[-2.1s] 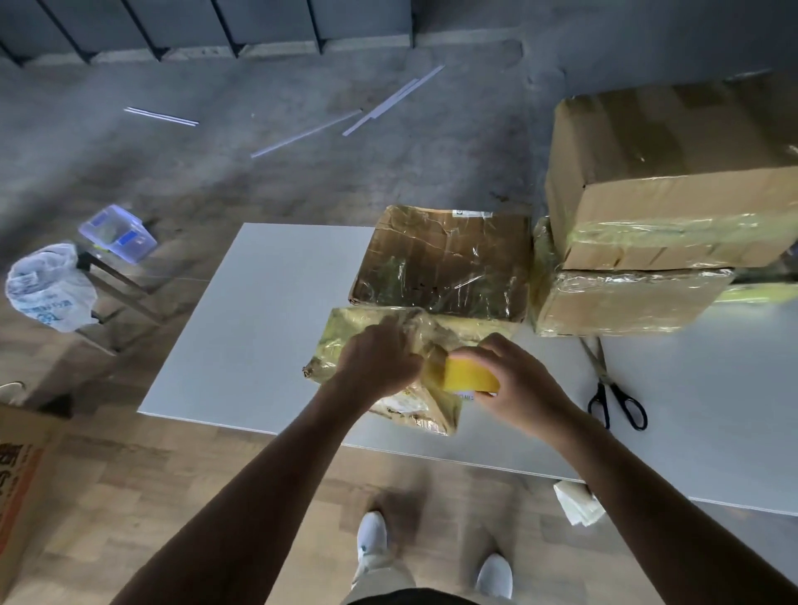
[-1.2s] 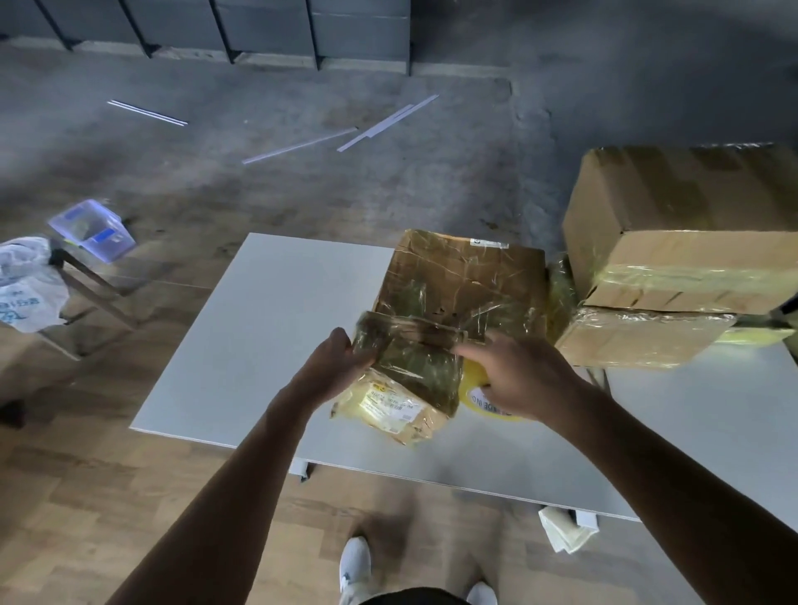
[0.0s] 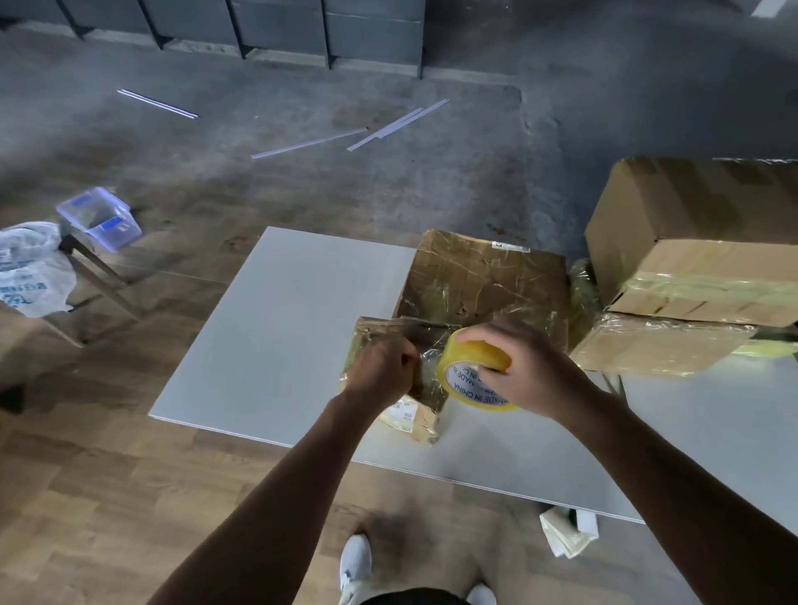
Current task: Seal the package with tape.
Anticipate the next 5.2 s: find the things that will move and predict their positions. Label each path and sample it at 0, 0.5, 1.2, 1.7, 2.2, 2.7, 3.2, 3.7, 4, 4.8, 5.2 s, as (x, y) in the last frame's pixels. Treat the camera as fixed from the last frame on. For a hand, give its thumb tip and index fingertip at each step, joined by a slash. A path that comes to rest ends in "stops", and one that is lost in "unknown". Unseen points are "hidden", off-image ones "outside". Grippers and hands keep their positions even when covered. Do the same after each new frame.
small taped cardboard package with white label: (401, 374) (402, 376) (403, 373) (399, 372) (449, 400) (431, 385) stops
yellow tape roll: (478, 372) (490, 392) (518, 416) (490, 414) (512, 383) (507, 385) (505, 392) (514, 389) (531, 394) (540, 414) (564, 432)
left hand: (406, 358)/(415, 365) (430, 365)/(414, 361) (452, 369)/(430, 376) (459, 372)/(434, 352) (439, 358)/(429, 367) (389, 361)/(375, 369) (376, 357)/(363, 353) (418, 373)/(425, 358) (439, 381)/(422, 360) (494, 386)/(472, 373) (495, 397)/(485, 387)
right hand: (482, 367)/(458, 335) (480, 379)/(455, 353) (506, 404)/(484, 370) (484, 413)/(474, 376) (499, 388)/(483, 332) (505, 395)/(479, 343) (501, 384)/(470, 350) (501, 398)/(484, 348) (527, 407)/(497, 363) (521, 417)/(500, 379) (535, 440)/(526, 412)

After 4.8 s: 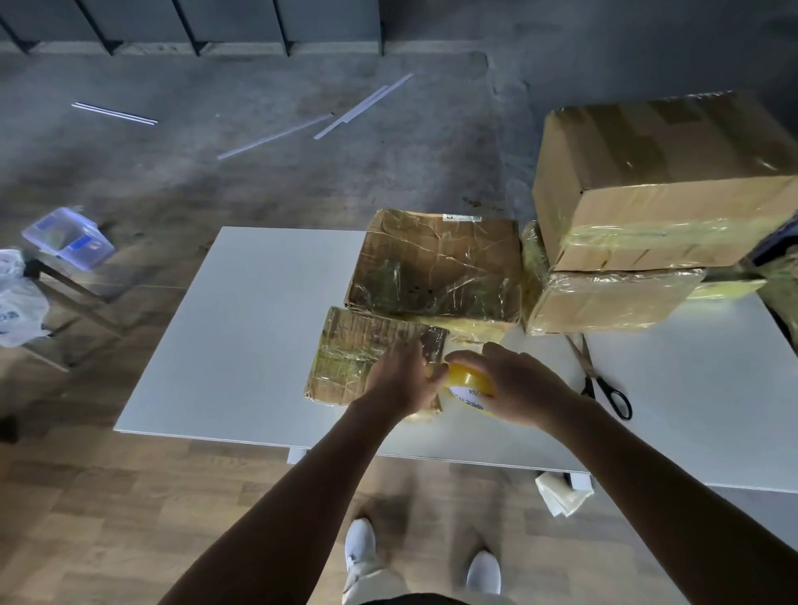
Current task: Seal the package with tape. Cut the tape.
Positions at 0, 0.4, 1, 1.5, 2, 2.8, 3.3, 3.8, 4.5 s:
small taped cardboard package with white label: (369, 359) (371, 363) (376, 359) (402, 349) (414, 431) (399, 397) (405, 383) (403, 390) (403, 390)
yellow tape roll: (470, 383) (496, 398) (472, 398) (480, 395) (506, 411) (503, 399) (496, 392) stops
black-handled scissors: (596, 378) (596, 378) (596, 378) (596, 378) (596, 378) (596, 378) (596, 378) (595, 375) (553, 389)
left hand: (442, 360)/(421, 349) (445, 371)/(434, 362) (452, 369)/(417, 333) (426, 390)/(446, 361) (439, 372)/(443, 359) (434, 355)/(449, 331) (470, 359)/(476, 343) (481, 389)/(490, 367) (480, 425)/(493, 400)
right hand: (471, 388)/(446, 352) (489, 408)/(478, 381) (479, 407)/(460, 381) (497, 405)/(477, 374) (516, 388)/(496, 361) (521, 392)/(496, 357) (564, 386)/(554, 365) (600, 404)/(600, 384) (567, 412)/(569, 407)

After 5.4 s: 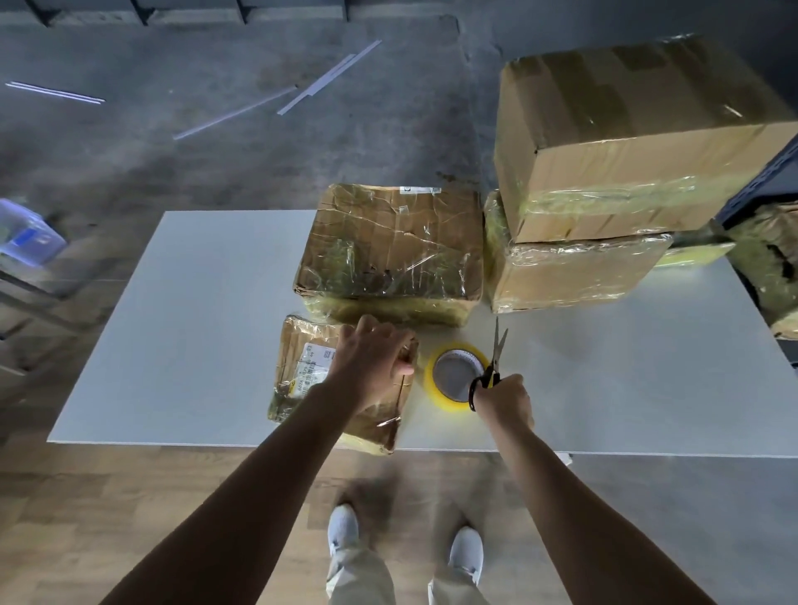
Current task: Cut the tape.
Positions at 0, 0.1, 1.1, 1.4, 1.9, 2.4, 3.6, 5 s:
yellow tape roll: (456, 375) (456, 375) (467, 376) (463, 383) (463, 393) (470, 396) (490, 383) (482, 385)
black-handled scissors: (494, 367) (496, 368) (507, 369) (484, 376) (450, 374) (450, 377) (481, 366) (532, 357)
left hand: (412, 360)/(412, 327) (408, 359)/(407, 330) (454, 430)/(454, 378) (454, 426)/(459, 402) (466, 434)/(476, 397) (470, 437)/(480, 407) (477, 431)/(491, 384) (405, 349)/(402, 336)
right hand: (479, 384)/(499, 388) (484, 388)/(503, 390) (505, 384)/(521, 379) (498, 389)/(502, 369) (478, 374)/(478, 369) (477, 356)/(473, 364) (503, 373)/(503, 351) (543, 386)/(544, 367)

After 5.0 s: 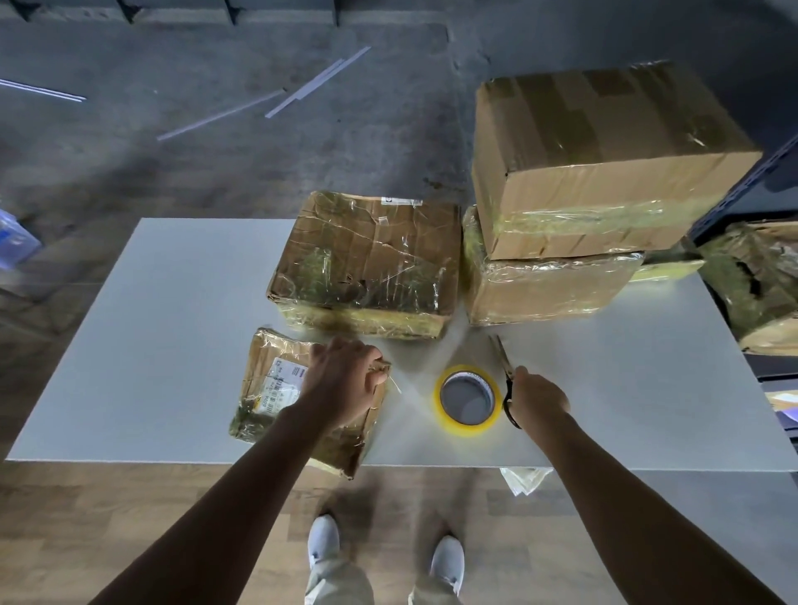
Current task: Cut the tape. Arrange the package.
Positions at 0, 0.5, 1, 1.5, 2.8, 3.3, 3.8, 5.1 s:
small taped cardboard package with white label: (307, 399) (310, 401) (299, 409) (253, 413) (213, 411) (222, 402) (225, 397) (268, 419)
black-handled scissors: (509, 373) (494, 364) (487, 384) stops
left hand: (381, 366)/(379, 352) (385, 354)/(385, 346) (373, 352)/(374, 350) (309, 331)/(319, 321) (318, 335)/(308, 327) (309, 329)/(300, 332) (302, 324)/(295, 323) (305, 362)/(301, 357)
right hand: (519, 401)/(521, 382) (505, 395)/(503, 374) (433, 370)/(432, 357) (366, 351)/(374, 338) (356, 326)/(354, 324) (347, 374)/(341, 357) (345, 373)/(327, 341) (342, 365)/(351, 342)

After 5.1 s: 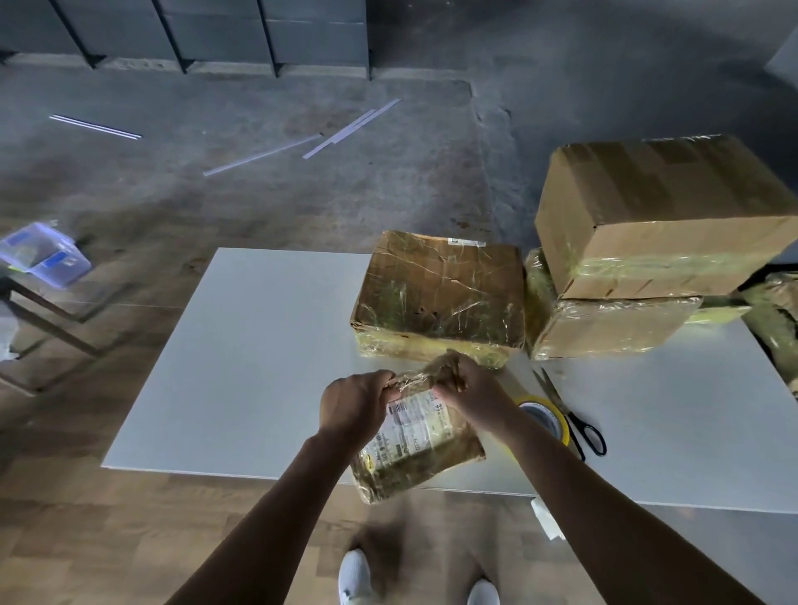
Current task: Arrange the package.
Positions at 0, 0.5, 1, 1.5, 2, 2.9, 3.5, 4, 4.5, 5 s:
small taped cardboard package with white label: (415, 428) (413, 423) (409, 423) (409, 423) (400, 436) (367, 397) (370, 395) (367, 397) (367, 398) (378, 380)
left hand: (398, 384)/(390, 379) (413, 392)/(398, 391) (362, 389)/(358, 368) (365, 389)/(360, 384) (343, 382)/(344, 406) (355, 398)/(309, 398) (350, 395)/(310, 398) (350, 398)/(310, 400) (346, 395)/(315, 397) (353, 393)/(340, 381)
right hand: (431, 389)/(433, 368) (428, 388)/(437, 360) (432, 367)/(438, 362) (430, 368)/(441, 361) (441, 367)/(444, 388) (390, 381)/(433, 370) (436, 360)/(435, 369) (422, 362)/(422, 386) (413, 380)/(418, 398) (416, 368)/(432, 355)

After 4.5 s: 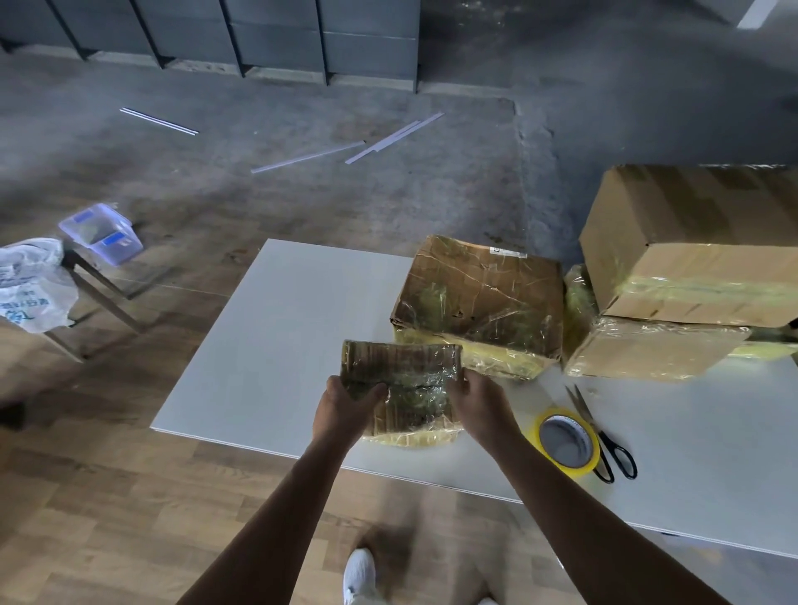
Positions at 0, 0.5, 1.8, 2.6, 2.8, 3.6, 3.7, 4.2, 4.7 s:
small taped cardboard package with white label: (403, 390) (416, 374) (414, 367) (420, 362) (439, 357) (459, 329) (461, 324) (442, 280) (445, 274)
left hand: (383, 385)/(353, 385) (395, 381)/(382, 370) (385, 369)/(369, 337) (427, 349)/(428, 321) (420, 341)/(417, 300) (432, 311)/(413, 267) (432, 321)/(420, 286) (402, 280)/(394, 306) (416, 307)/(393, 268)
right hand: (449, 377)/(452, 396) (454, 366)/(469, 357) (436, 378)/(452, 348) (453, 339)/(454, 340) (480, 328)/(476, 333) (494, 323)/(509, 290) (498, 315)/(514, 285) (473, 293)/(505, 268) (471, 297)/(510, 274)

